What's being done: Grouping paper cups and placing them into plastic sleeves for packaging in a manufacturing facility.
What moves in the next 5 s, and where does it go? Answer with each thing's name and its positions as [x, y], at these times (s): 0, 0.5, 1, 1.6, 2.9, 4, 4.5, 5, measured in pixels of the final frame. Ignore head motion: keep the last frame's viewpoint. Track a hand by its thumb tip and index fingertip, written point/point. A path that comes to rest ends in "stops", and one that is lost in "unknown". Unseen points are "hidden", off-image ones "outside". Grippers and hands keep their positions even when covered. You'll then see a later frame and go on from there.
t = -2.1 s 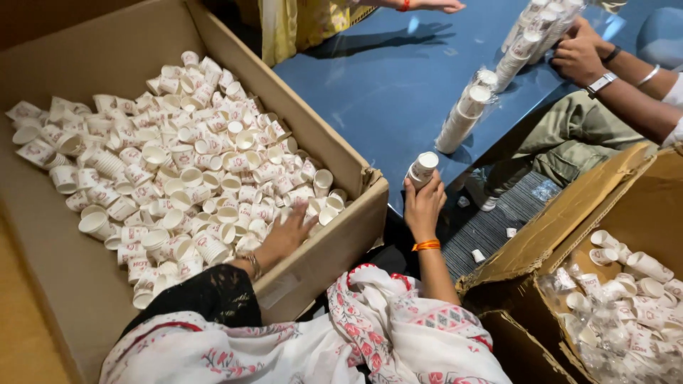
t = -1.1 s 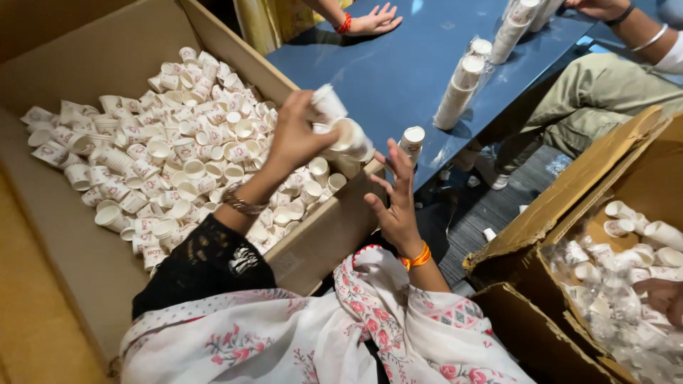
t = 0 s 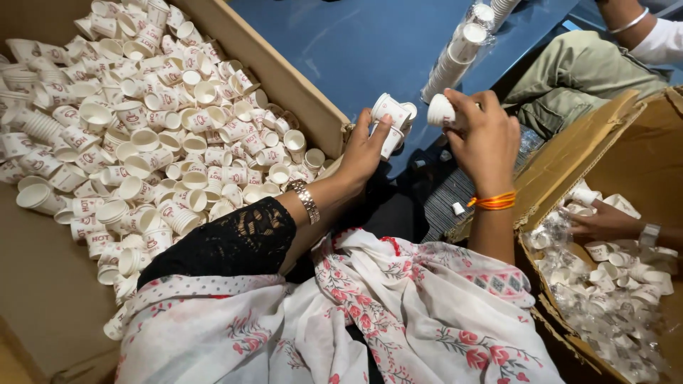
tall stack of white paper cups: [404, 123] [404, 123] [404, 123] [404, 123] [404, 123] [405, 148] [412, 125] [404, 126]
handful of white paper cups: [390, 123] [396, 125] [388, 128] [376, 117] [398, 142] hidden hidden hidden
left hand: [388, 117]/[388, 121] [397, 121]/[395, 125] [392, 123]/[387, 126] [367, 111]/[373, 117] [397, 121]/[402, 116] [432, 117]/[422, 103] [342, 121]/[334, 97] [303, 194]/[295, 168]
right hand: [448, 132]/[448, 96] [420, 121]/[420, 93] [406, 123]/[408, 100] [416, 88]/[444, 57] [444, 94]/[439, 81] [419, 128]/[408, 110] [385, 136]/[408, 121] [381, 136]/[405, 121]

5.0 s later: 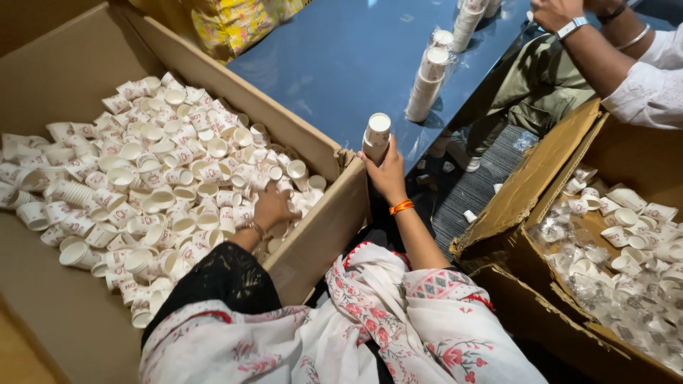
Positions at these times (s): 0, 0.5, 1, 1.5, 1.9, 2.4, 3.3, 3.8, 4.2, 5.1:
tall stack of white paper cups: [376, 139] [375, 138] [375, 138] [371, 145] [370, 146] [367, 161] [369, 145] [373, 142] [378, 143] hidden
handful of white paper cups: hidden hidden [364, 82] [362, 106] [361, 106] [371, 106] [359, 111] [342, 103] hidden hidden
left hand: [299, 216]/[289, 193] [284, 202]/[283, 188] [378, 87]/[365, 70] [376, 109]/[358, 98] [373, 109]/[360, 107] [385, 123]/[375, 95] [377, 126]/[364, 100] [359, 110]/[350, 89] [394, 125]/[372, 110] [380, 140]/[367, 117]
right hand: [359, 151]/[379, 135] [358, 151]/[379, 134] [361, 152]/[380, 133] [358, 156]/[372, 135] [356, 158]/[372, 135] [373, 118]/[397, 91] [367, 128]/[374, 102] [361, 137]/[376, 122] [356, 147]/[372, 124] [353, 155]/[363, 136]

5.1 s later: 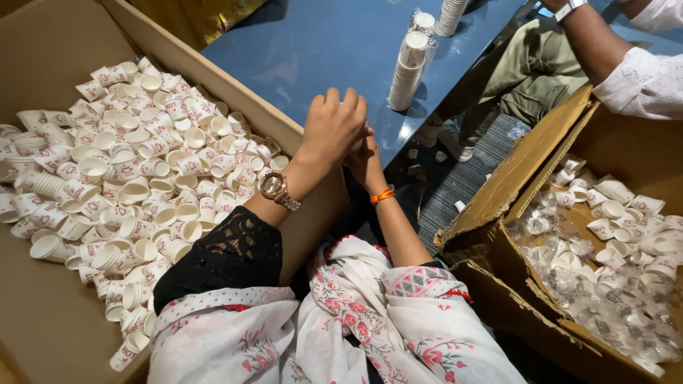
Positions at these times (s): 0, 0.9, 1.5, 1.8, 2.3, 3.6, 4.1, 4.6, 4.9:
tall stack of white paper cups: hidden [356, 124] [356, 124] [362, 126] [321, 112] [381, 125] [392, 132] stops
clear plastic sleeve: hidden hidden hidden hidden hidden hidden [564, 172] [393, 170] [386, 141]
white paper cup with red print: hidden hidden hidden [264, 134] [361, 126] hidden hidden hidden hidden
left hand: [363, 131]/[349, 107] [278, 151]/[267, 128] [277, 207]/[268, 202] [251, 99]/[263, 121] [354, 152]/[340, 123] [368, 136]/[352, 89] [374, 134]/[354, 86] [377, 127]/[377, 106] [339, 76]/[346, 82]
right hand: [337, 147]/[347, 127] [344, 148]/[362, 116] [342, 146]/[354, 117] [346, 145]/[361, 119] [362, 131]/[379, 103] [482, 245]/[485, 248] [573, 192]/[566, 184] [416, 216]/[406, 208] [439, 193]/[438, 187]

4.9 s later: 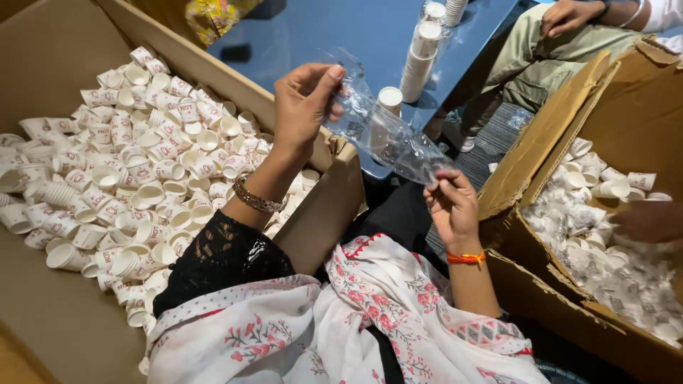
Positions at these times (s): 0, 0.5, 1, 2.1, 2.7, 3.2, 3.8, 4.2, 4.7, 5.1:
tall stack of white paper cups: [385, 119] [385, 119] [385, 119] [436, 178] [345, 210] [347, 225] [371, 212] [377, 106] [372, 89] [372, 89]
clear plastic sleeve: [386, 133] [393, 212] [409, 147] [450, 177] [364, 206] [356, 221] [378, 213] [379, 106] [372, 89] [372, 89]
left hand: [337, 72]/[344, 77] [389, 143]/[393, 149] [373, 92]/[364, 104] [370, 137]/[383, 147] [361, 153]/[350, 157] [368, 173]/[361, 166] [364, 157]/[371, 171] [371, 195]/[365, 160] [291, 152]/[268, 120] [197, 158]/[178, 135]
right hand: [441, 181]/[440, 175] [404, 155]/[405, 152] [410, 111]/[418, 104] [380, 165]/[381, 149] [349, 191]/[358, 169] [368, 187]/[385, 162] [364, 204]/[380, 177] [361, 133]/[384, 118] [326, 148]/[326, 142] [274, 170]/[272, 165]

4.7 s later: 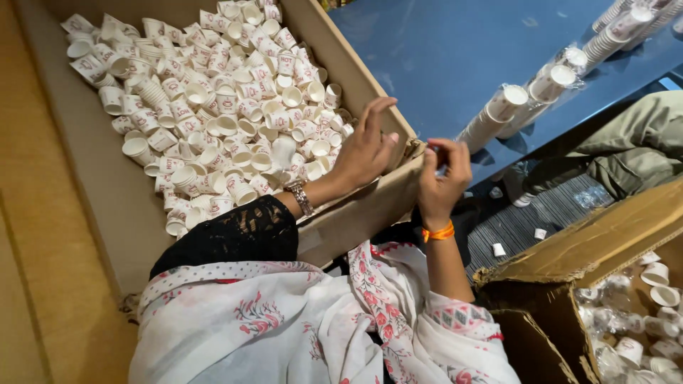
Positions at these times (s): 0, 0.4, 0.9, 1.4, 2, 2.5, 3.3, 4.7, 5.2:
short stack of white paper cups: hidden hidden hidden hidden [378, 115] [380, 122] [363, 122] [357, 132] [360, 124]
left hand: [394, 138]/[390, 99] [293, 105]/[287, 77] [350, 142]/[346, 119] [341, 140]/[338, 128] [339, 108]/[336, 126] [354, 111]/[348, 123] [285, 160]/[277, 134] [353, 107]/[352, 96] [317, 156]/[308, 152]
right hand: [427, 149]/[430, 143] [366, 147]/[365, 142] [363, 133]/[363, 127] [366, 134]/[369, 124] [366, 132]/[374, 100] [365, 141]/[374, 109] [354, 139]/[361, 111] [363, 149]/[357, 114] [364, 150]/[366, 115]

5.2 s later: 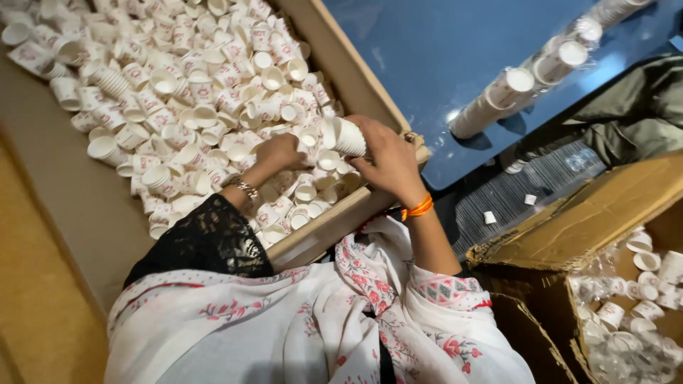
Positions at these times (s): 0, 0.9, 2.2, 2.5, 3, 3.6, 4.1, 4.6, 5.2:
short stack of white paper cups: [345, 137] [364, 136] [469, 156] stops
handful of white paper cups: hidden hidden hidden hidden hidden [341, 111] [333, 102] [318, 92] [342, 100]
white paper cup with red print: hidden hidden hidden hidden hidden [358, 141] [352, 134] [371, 109] [355, 137]
left hand: [303, 153]/[292, 148] [359, 133]/[359, 123] [337, 204]/[342, 185] [336, 201]/[337, 183] [338, 182]/[334, 163] [350, 119]/[355, 111] [333, 105]/[343, 105] [319, 92]/[326, 90] [341, 109]/[346, 112]
right hand: [351, 158]/[352, 120] [362, 160]/[377, 118] [440, 167]/[477, 153] [446, 181]/[489, 168] [334, 160]/[337, 135] [338, 158]/[354, 99] [341, 150]/[344, 110] [358, 131]/[370, 98] [337, 151]/[355, 121]

